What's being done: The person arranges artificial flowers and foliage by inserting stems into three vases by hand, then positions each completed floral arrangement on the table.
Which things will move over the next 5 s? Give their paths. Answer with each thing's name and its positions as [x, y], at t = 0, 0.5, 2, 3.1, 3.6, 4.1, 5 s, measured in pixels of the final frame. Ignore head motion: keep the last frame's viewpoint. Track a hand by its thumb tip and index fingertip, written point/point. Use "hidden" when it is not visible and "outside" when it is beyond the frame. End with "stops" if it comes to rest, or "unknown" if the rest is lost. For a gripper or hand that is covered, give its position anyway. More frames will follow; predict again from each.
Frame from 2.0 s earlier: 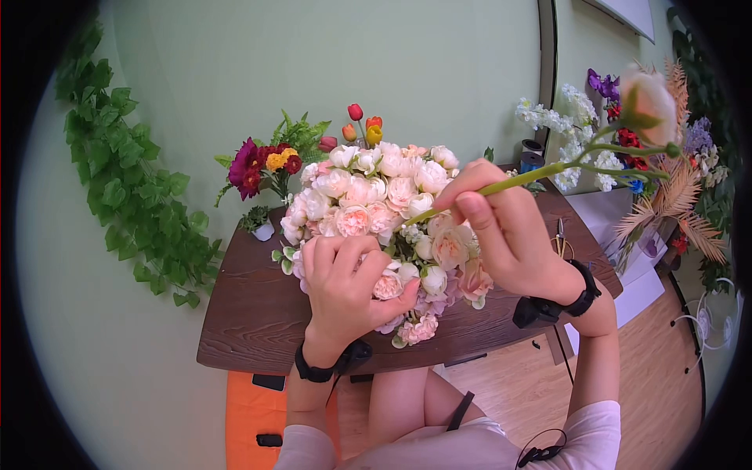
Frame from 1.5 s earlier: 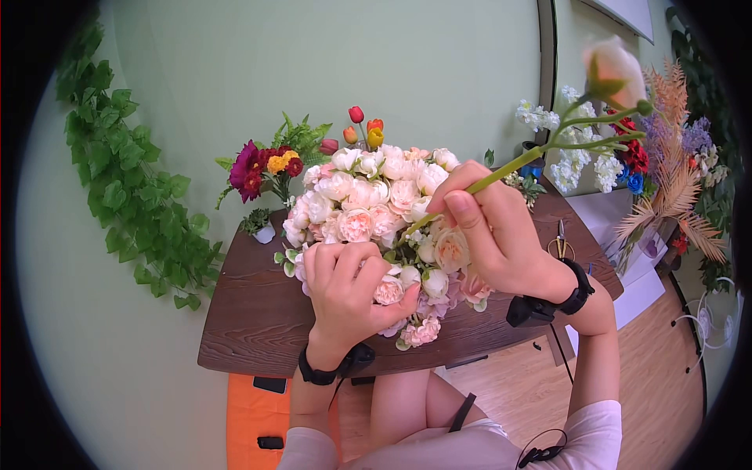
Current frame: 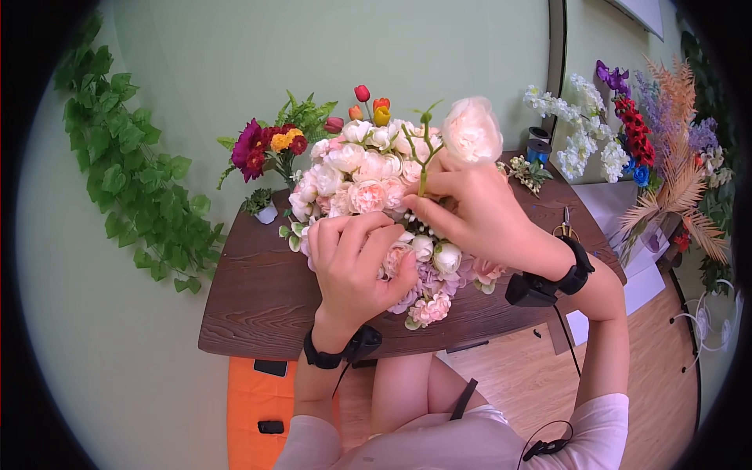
pale pink peony stem: [452, 141] [434, 177] [405, 208] [409, 196] hidden hidden hidden
glass vase with pink and white bouquet: [392, 209] [392, 209] [392, 209] [395, 218] [388, 221] [386, 222] [378, 223]
left hand: [405, 253]/[396, 233] [400, 253]/[394, 232] [392, 252]/[380, 228] [361, 289]/[330, 264] [392, 279]/[388, 259] [355, 280]/[349, 260] [410, 289]/[390, 219]
right hand: [420, 206]/[431, 205] [414, 209]/[426, 195] [428, 233]/[427, 216] [491, 181]/[477, 145] [492, 228]/[478, 195] [448, 177]/[432, 168] [391, 186]/[391, 164]

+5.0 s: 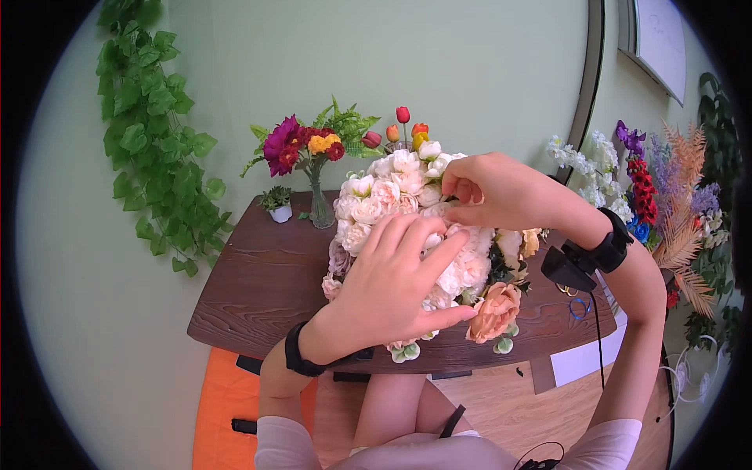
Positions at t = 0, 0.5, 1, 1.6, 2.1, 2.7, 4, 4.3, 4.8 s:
left hand: [466, 305]/[462, 240] [457, 311]/[464, 255] [453, 305]/[462, 248] [392, 234]/[380, 193] [398, 232]/[394, 186] [422, 223]/[403, 175] [404, 191]/[413, 180] [404, 187]/[407, 179] [401, 185]/[404, 175]
right hand: [455, 211]/[456, 191] [444, 201]/[452, 201] [451, 194]/[462, 206] [476, 166]/[464, 169] [422, 183]/[419, 174] [427, 181]/[427, 177] [439, 195]/[430, 156] [436, 203]/[426, 157] [438, 204]/[417, 164]

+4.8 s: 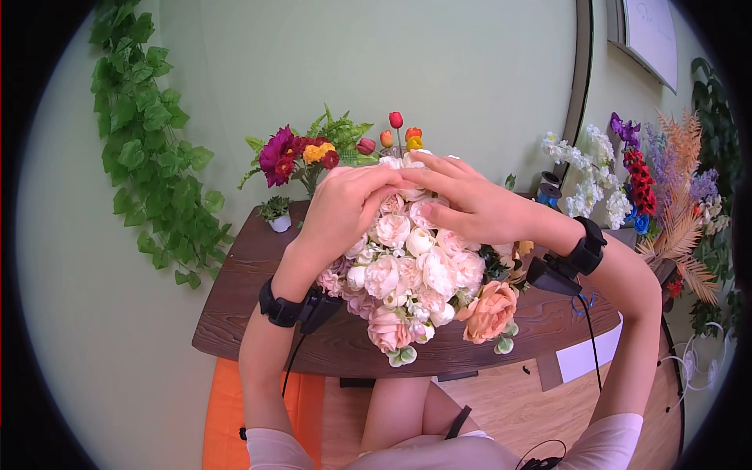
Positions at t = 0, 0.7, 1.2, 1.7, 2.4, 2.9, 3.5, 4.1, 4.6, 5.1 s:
left hand: [391, 192]/[394, 182] [371, 204]/[383, 193] [384, 210]/[387, 200] [383, 205]/[387, 171] [380, 224]/[366, 167] [293, 227]/[310, 212] unknown
right hand: [428, 208]/[407, 170] [430, 209]/[410, 181] [432, 210]/[411, 183] [435, 211]/[414, 178] [443, 194]/[421, 159] [512, 168]/[488, 151] [470, 277]/[466, 265] [455, 284]/[451, 270] [457, 308]/[451, 294] [443, 305]/[439, 292]

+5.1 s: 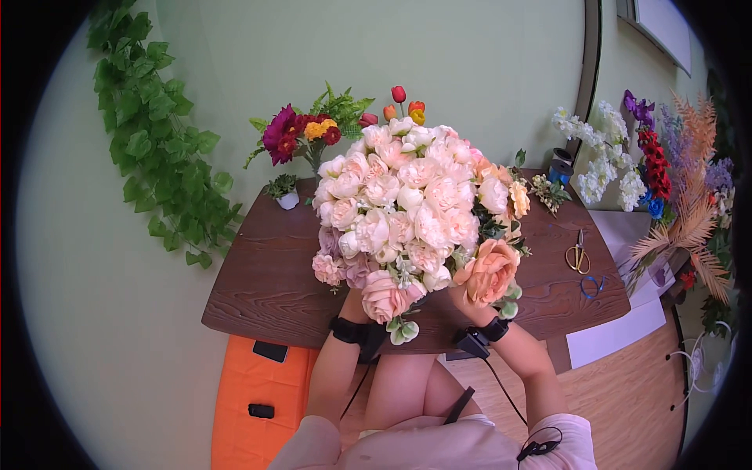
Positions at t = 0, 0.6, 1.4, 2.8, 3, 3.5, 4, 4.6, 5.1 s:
glass vase with pink and white bouquet: [415, 223] [414, 221] [413, 223] [414, 219] [413, 220] [413, 220] [424, 204] [466, 168] [488, 151]
right hand: [439, 280]/[434, 266] [436, 265]/[435, 251] [442, 268]/[445, 255] [411, 281]/[416, 260] [409, 285]/[414, 262] [417, 287]/[415, 270] [412, 266]/[416, 260] [452, 208]/[460, 194] [466, 188]/[478, 174]

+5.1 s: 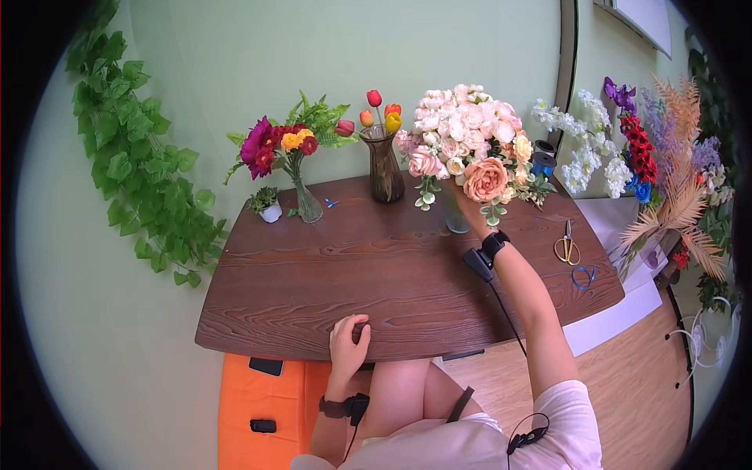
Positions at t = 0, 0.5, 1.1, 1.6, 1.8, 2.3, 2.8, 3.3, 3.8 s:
glass vase with pink and white bouquet: [468, 149] [479, 140] [483, 141] [478, 140] [475, 140] [472, 140] [468, 141] [451, 158] [431, 178]
left hand: [367, 328]/[364, 319] [367, 328]/[366, 322] [367, 328]/[367, 322] [366, 328]/[366, 323] [366, 328]/[366, 323] [366, 327]/[367, 323] [367, 329]/[368, 324] [385, 288]/[381, 270] [431, 189]/[445, 170]
right hand: [448, 188]/[460, 174] [497, 249]/[507, 237] [468, 169]/[481, 163] [470, 168]/[481, 162] [471, 167]/[499, 157] [468, 168]/[491, 158] [461, 165]/[471, 152] [447, 204]/[448, 189] [450, 223]/[441, 220]

